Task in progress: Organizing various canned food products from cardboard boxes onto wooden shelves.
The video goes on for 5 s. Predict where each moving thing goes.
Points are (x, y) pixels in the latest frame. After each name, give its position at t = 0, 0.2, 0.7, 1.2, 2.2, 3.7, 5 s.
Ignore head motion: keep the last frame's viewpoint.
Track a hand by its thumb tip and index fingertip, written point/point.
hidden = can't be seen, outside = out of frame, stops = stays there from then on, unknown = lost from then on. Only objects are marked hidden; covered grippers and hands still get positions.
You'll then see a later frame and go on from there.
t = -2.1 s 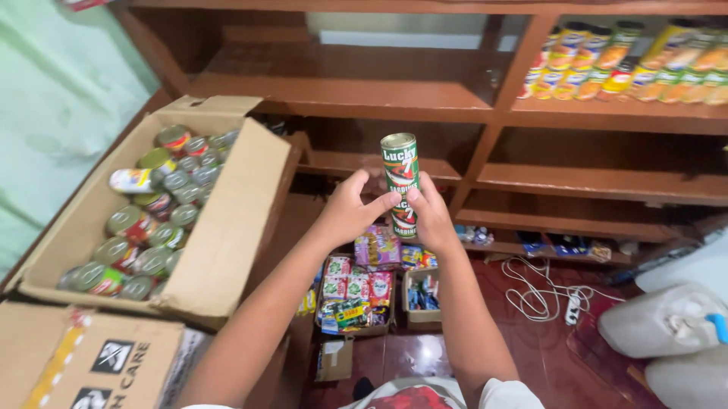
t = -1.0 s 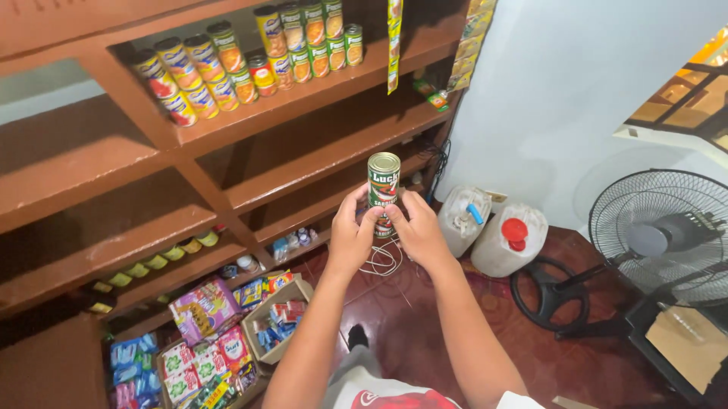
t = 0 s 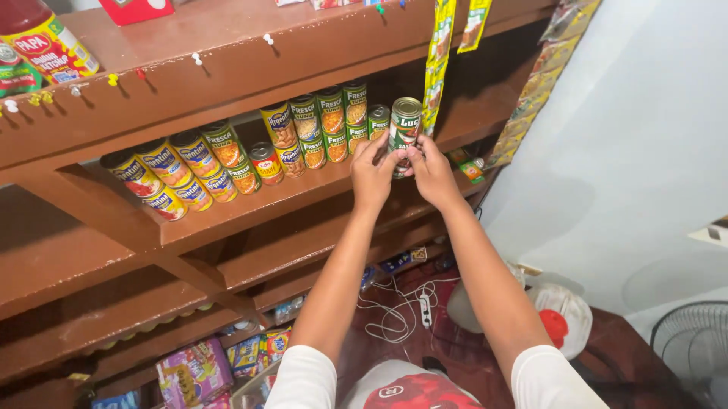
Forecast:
stacked pair of green Lucky 7 sardine cans: (404, 136) (409, 120) (423, 101) (418, 96) (412, 96) (435, 113) hidden
left hand: (401, 152)/(387, 131) (404, 139)/(390, 121) (423, 142)/(406, 117) (418, 148)/(400, 126) (413, 147)/(395, 126) (310, 357)/(297, 353) outside
right hand: (409, 149)/(406, 140) (413, 135)/(409, 126) (418, 117)/(417, 109) (405, 124)/(406, 105) (399, 130)/(406, 103) (338, 313)/(325, 314) outside

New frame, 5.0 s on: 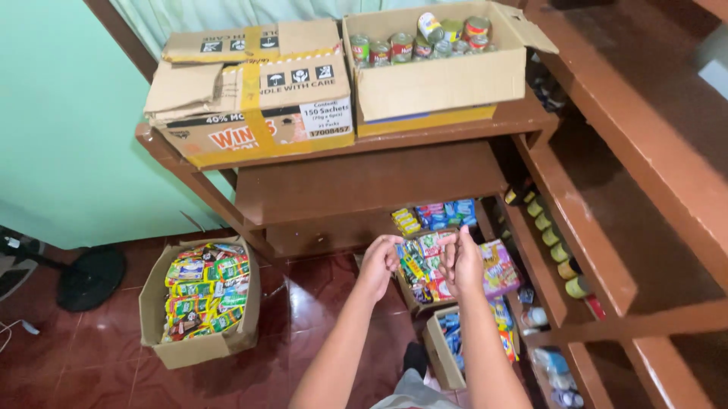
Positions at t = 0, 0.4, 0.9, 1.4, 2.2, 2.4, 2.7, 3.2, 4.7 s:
red Hunt's pork and beans can: (400, 48) (400, 48) (400, 48) (400, 48) (395, 11) (398, 7) outside outside (717, 212)
left hand: (391, 240)/(400, 243) (397, 151)/(402, 152) outside (364, 21)/(365, 16) (383, 18)/outside (389, 5)/outside outside outside (688, 222)/(725, 195)
right hand: (468, 227)/(443, 243) (469, 147)/(446, 163) (442, 11)/(421, 32) (389, 15)/(386, 4) outside outside outside outside (675, 219)/outside

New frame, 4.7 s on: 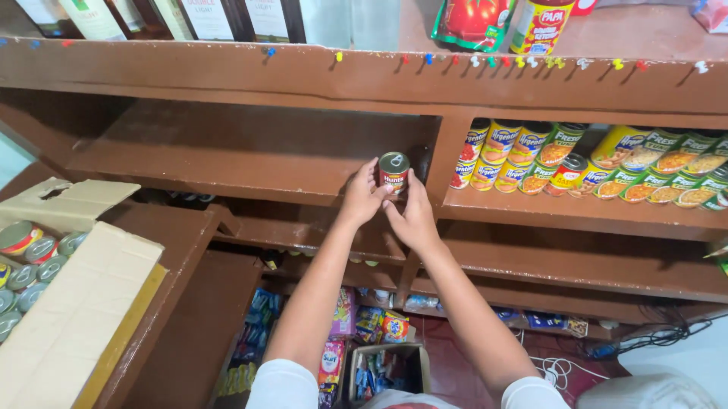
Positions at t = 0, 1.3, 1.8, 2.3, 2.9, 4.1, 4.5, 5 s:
red Hunt's pork and beans can: (394, 176) (357, 186) stops
left hand: (389, 188)/(381, 157) (168, 243)/(159, 239) outside outside outside outside outside outside
right hand: (387, 203)/(413, 169) (255, 226)/(260, 204) outside outside outside outside outside outside

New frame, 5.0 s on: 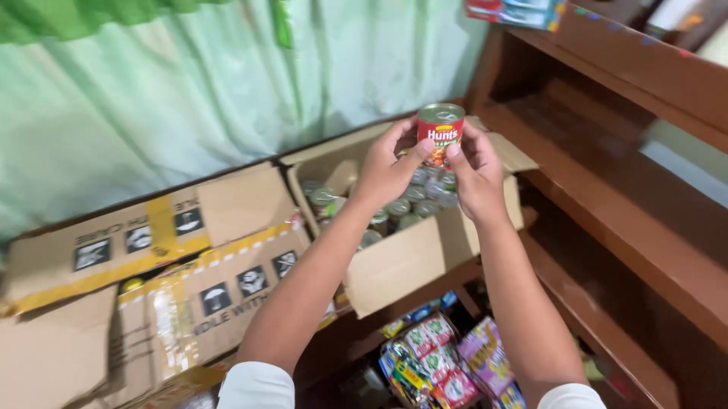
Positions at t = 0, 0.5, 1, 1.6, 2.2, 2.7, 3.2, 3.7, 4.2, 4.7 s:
red Hunt's pork and beans can: (439, 135) (634, 206) outside outside outside outside outside outside outside outside
left hand: (432, 144)/(426, 122) (616, 210)/(617, 187) outside outside outside outside outside outside outside outside
right hand: (450, 147)/(452, 122) (642, 220)/(650, 195) outside outside outside outside outside outside stops

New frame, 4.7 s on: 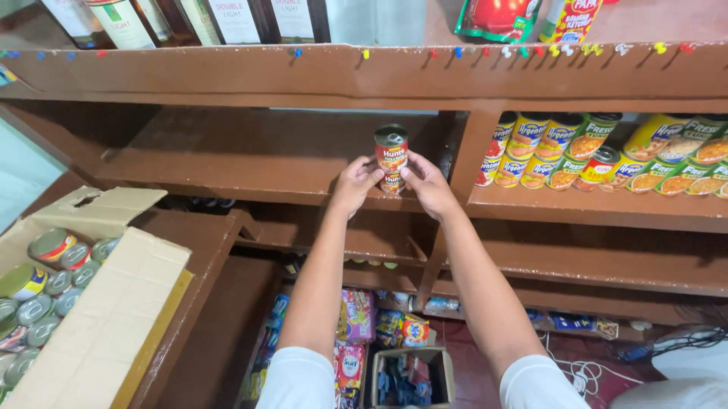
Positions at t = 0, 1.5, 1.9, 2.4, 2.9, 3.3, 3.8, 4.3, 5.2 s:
red Hunt's pork and beans can: (391, 182) (402, 180) (411, 174) (416, 167) stops
red Hunt's pork and beans can: (391, 149) (402, 147) (412, 140) (420, 137) (418, 136) (418, 136) (417, 133) (418, 133) (422, 137)
left hand: (381, 169)/(380, 155) (403, 169)/(395, 157) (418, 165)/(403, 151) (424, 162)/(408, 145) (421, 159)/(411, 145) (419, 160)/(407, 142) (417, 165)/(407, 149) (417, 165)/(407, 148) (414, 158)/(408, 142)
right hand: (401, 165)/(399, 146) (425, 196)/(448, 187) (438, 189)/(468, 174) (421, 181)/(464, 171) (420, 180)/(464, 170) (418, 178)/(465, 169) (418, 177)/(465, 168) (419, 176)/(465, 167) (394, 184)/(426, 153)

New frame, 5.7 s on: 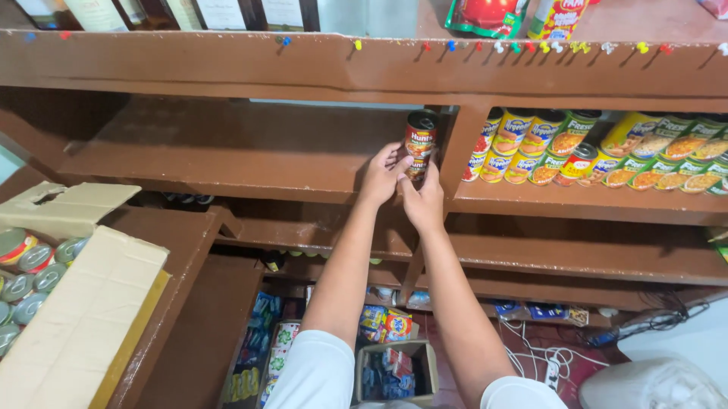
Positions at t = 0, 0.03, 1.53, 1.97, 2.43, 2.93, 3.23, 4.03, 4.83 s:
left hand: (411, 160)/(407, 146) (411, 160)/(407, 145) (393, 188)/(395, 183) (356, 247)/(352, 232) (277, 336)/(279, 315) outside outside outside outside
right hand: (404, 176)/(424, 157) (404, 176)/(424, 157) (403, 217)/(420, 190) (366, 232)/(355, 220) (275, 253)/(252, 249) outside outside outside outside

